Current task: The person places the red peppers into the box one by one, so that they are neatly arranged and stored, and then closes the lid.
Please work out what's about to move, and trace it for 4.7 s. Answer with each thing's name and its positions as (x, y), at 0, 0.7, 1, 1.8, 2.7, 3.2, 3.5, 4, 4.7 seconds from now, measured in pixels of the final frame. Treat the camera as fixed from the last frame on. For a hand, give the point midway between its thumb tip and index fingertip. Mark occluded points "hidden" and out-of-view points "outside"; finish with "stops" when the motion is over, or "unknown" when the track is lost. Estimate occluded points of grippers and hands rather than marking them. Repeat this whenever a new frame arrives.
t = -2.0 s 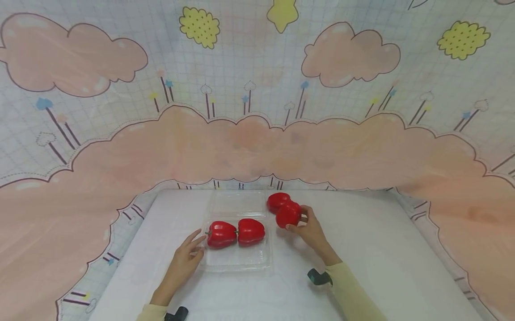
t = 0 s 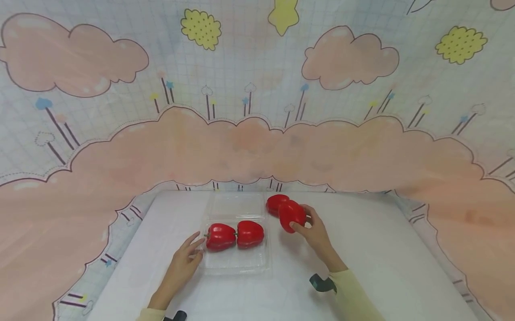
red bell pepper: (292, 216) (288, 218) (284, 218) (276, 222) (266, 225) (256, 232) (251, 236) (245, 239) (232, 247)
right hand: (289, 215) (284, 216) (281, 215) (275, 219) (263, 221) (254, 227) (248, 230) (240, 234) (229, 244)

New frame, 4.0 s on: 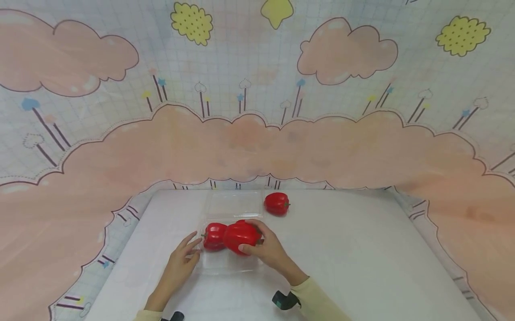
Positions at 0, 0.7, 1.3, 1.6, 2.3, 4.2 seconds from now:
red bell pepper: (241, 238) (229, 247) (224, 250) (222, 250) (220, 251) (217, 256)
right hand: (237, 234) (226, 244) (220, 246) (218, 247) (216, 250) (217, 252)

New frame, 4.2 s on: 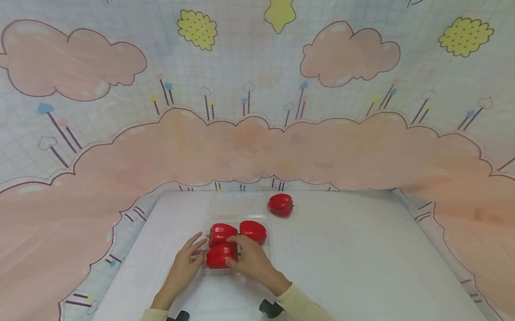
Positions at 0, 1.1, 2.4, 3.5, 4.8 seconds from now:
right hand: (222, 252) (239, 231) (278, 212) (286, 202) (280, 203)

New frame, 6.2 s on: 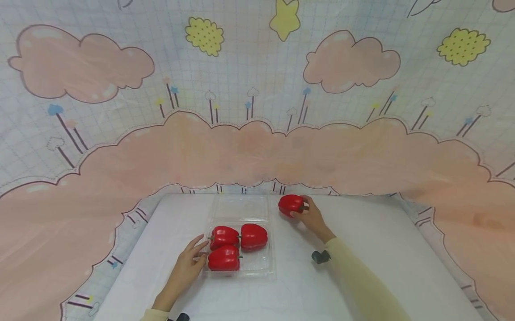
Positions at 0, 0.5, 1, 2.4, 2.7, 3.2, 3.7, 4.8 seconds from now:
red bell pepper: (291, 206) (291, 210) (290, 214) (282, 226) (278, 229) (273, 238) (266, 244) (258, 246)
right hand: (291, 204) (291, 208) (290, 213) (282, 226) (279, 228) (272, 235) (266, 242) (257, 244)

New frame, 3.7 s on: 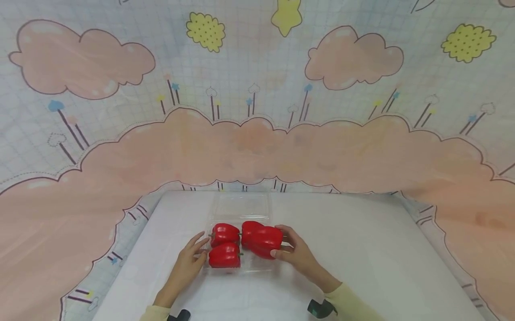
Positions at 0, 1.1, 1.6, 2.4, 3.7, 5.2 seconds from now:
red bell pepper: (266, 242) (258, 244) (257, 247) (256, 250) stops
right hand: (267, 240) (257, 242) (256, 247) stops

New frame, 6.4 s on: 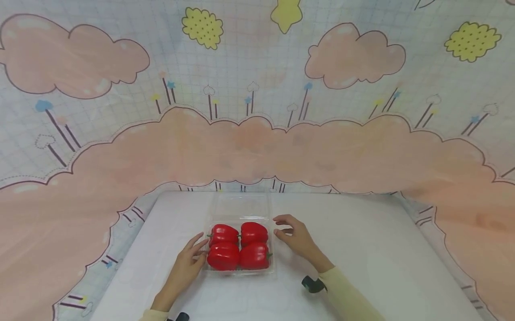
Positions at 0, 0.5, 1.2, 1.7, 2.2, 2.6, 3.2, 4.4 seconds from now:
clear plastic box lid: (241, 205) (241, 205) (241, 205) (241, 205) (241, 205) (241, 205) (242, 204) (244, 194)
right hand: (268, 225) (273, 214) (271, 206) stops

